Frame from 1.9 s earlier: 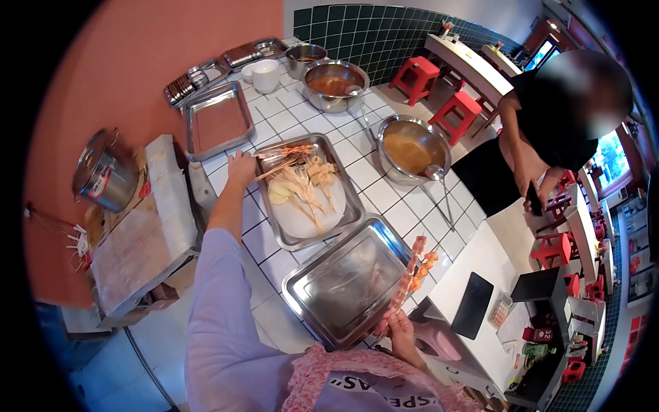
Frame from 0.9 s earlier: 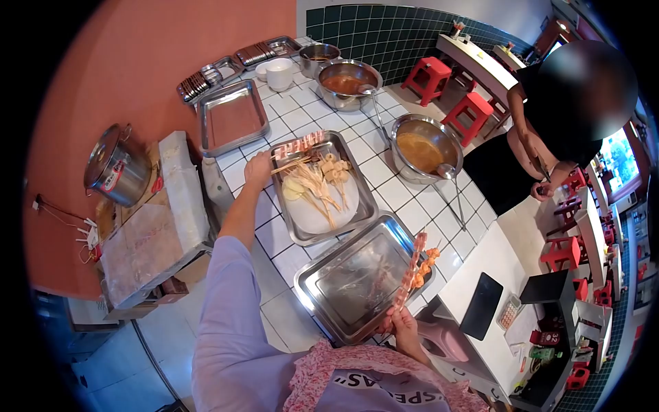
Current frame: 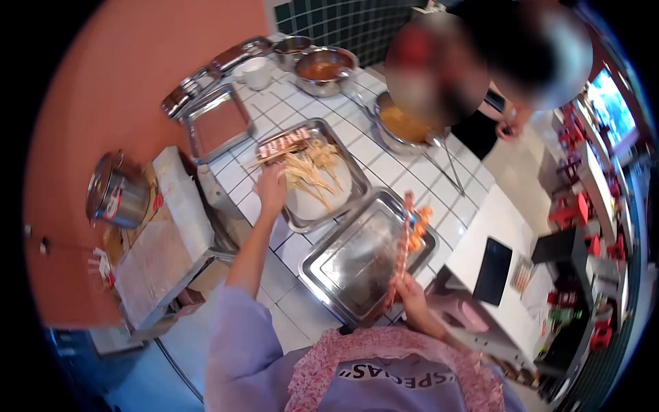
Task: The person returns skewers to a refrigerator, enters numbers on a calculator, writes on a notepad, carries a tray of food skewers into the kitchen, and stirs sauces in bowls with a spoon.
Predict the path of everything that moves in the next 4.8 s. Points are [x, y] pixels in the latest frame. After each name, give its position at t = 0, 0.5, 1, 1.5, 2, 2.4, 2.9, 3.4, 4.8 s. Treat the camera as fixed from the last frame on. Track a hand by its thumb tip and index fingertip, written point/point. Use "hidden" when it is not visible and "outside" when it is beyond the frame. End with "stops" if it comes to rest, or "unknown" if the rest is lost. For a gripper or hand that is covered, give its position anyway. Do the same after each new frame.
pink and white meat skewer: [404, 239] [356, 246] [302, 341] outside outside outside outside outside hidden
orange meat skewer: [419, 230] [365, 229] [305, 312] [328, 395] outside outside outside outside outside
left hand: [284, 176]/[286, 168] [356, 310]/[355, 302] [351, 392]/[354, 387] outside outside outside outside outside unknown
right hand: [398, 280]/[391, 283] [356, 294]/[350, 294] [345, 382]/[337, 381] outside outside outside outside unknown

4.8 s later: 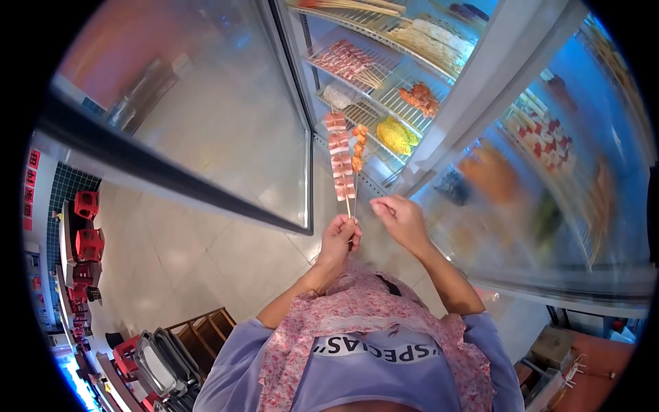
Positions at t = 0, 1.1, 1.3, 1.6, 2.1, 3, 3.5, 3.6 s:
pink and white meat skewer: [341, 157] [328, 79] [337, 65] [337, 65] [338, 66] hidden hidden hidden
orange meat skewer: [358, 148] [417, 109] [419, 116] [407, 98] [410, 103] hidden hidden hidden
left hand: [352, 221]/[356, 224] [348, 111]/[347, 112] [359, 91]/[357, 91] [370, 71]/[369, 72] [264, 234]/[264, 230] [345, 223]/[346, 224] [441, 314]/[434, 310] [446, 319]/[439, 315]
right hand: [377, 209]/[379, 206] [427, 113]/[434, 111] [433, 119]/[437, 118] [406, 90]/[407, 91] [381, 228]/[385, 226] [387, 336]/[394, 335] [395, 386]/[397, 388] [399, 387]/[400, 389]

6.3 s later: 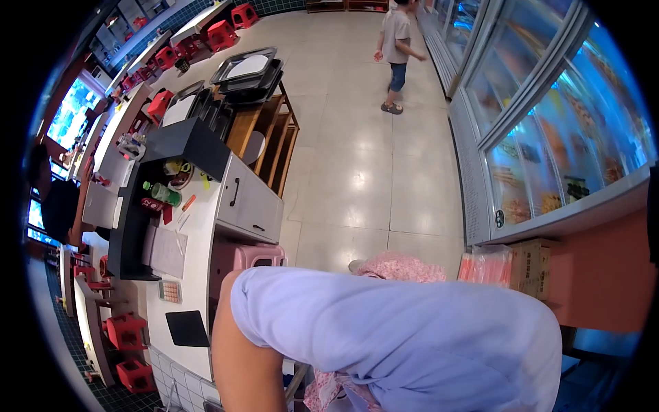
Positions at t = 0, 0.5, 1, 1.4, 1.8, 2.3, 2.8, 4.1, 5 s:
left hand: [283, 338]/[274, 324] [304, 351]/[295, 344] [311, 392]/[301, 391] outside outside outside outside outside outside
right hand: outside [331, 241]/[333, 244] [264, 308]/[266, 308] [273, 365]/[272, 366] [249, 387]/[250, 387] [230, 387]/[230, 385] [240, 395]/[240, 392] [200, 341]/[179, 320] [167, 290]/[154, 285]

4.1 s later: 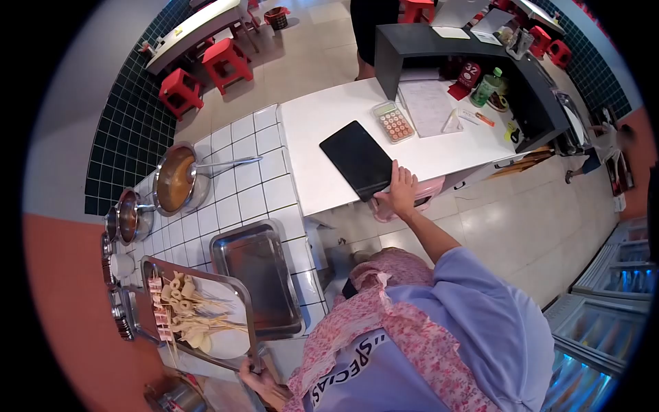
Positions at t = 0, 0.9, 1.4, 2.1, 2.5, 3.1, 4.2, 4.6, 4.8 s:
pink and white meat skewer: [160, 308] [168, 299] [170, 291] [170, 267] [177, 254] [180, 263] [179, 268] stops
steel tray of food skewers: [200, 313] [215, 302] [218, 296] [224, 279] [232, 268] [237, 275] [234, 279] stops
left hand: [246, 360]/[246, 361] [267, 354]/[270, 356] [271, 352]/[270, 350] [271, 343]/[275, 347] [271, 333]/[278, 341] [281, 341]/[275, 338] [279, 348]/[273, 341] [275, 348]/[276, 348] [271, 347]/[279, 353]
right hand: [378, 195]/[398, 161] [401, 122]/[395, 101] [412, 125]/[414, 108] [462, 122]/[460, 114] [456, 110]/[451, 112] [434, 115]/[433, 117] [433, 116]/[434, 119] stops

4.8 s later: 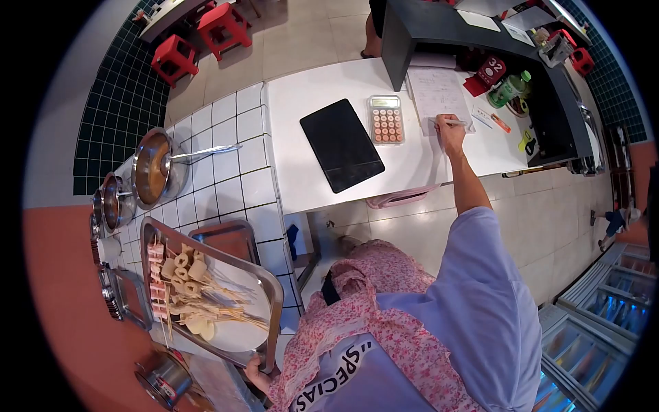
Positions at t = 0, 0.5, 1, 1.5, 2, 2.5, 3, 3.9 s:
pink and white meat skewer: [158, 281] [159, 282] [184, 319] [225, 374] outside outside outside outside
steel tray of food skewers: [210, 295] [214, 295] [233, 314] [252, 356] outside outside outside outside
left hand: [250, 357]/[257, 362] [252, 358]/[257, 362] [281, 366]/[279, 360] [308, 366]/[304, 363] [362, 407]/[357, 406] outside outside outside
right hand: [439, 115]/[440, 119] [441, 115]/[441, 117] [436, 106]/[440, 92] [244, 208]/[232, 207] [295, 387]/[293, 382] outside outside outside

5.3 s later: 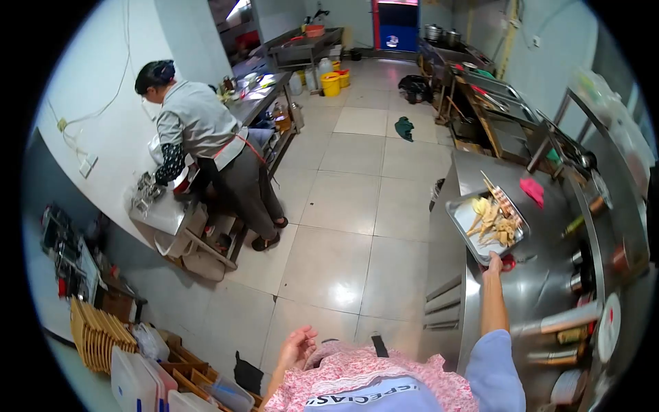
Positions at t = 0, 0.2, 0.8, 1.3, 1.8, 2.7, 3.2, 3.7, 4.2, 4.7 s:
steel tray of food skewers: [488, 224] [493, 215] [498, 209] hidden hidden hidden hidden hidden hidden hidden
left hand: [303, 334]/[308, 329] [309, 315]/[313, 311] [267, 280]/[272, 277] [276, 342]/[275, 339] [313, 401]/[310, 396] outside unknown
right hand: [490, 252]/[490, 251] [494, 239]/[492, 243] [477, 231]/[491, 235] [365, 204]/[362, 197] [301, 279]/[296, 280] outside outside outside unknown

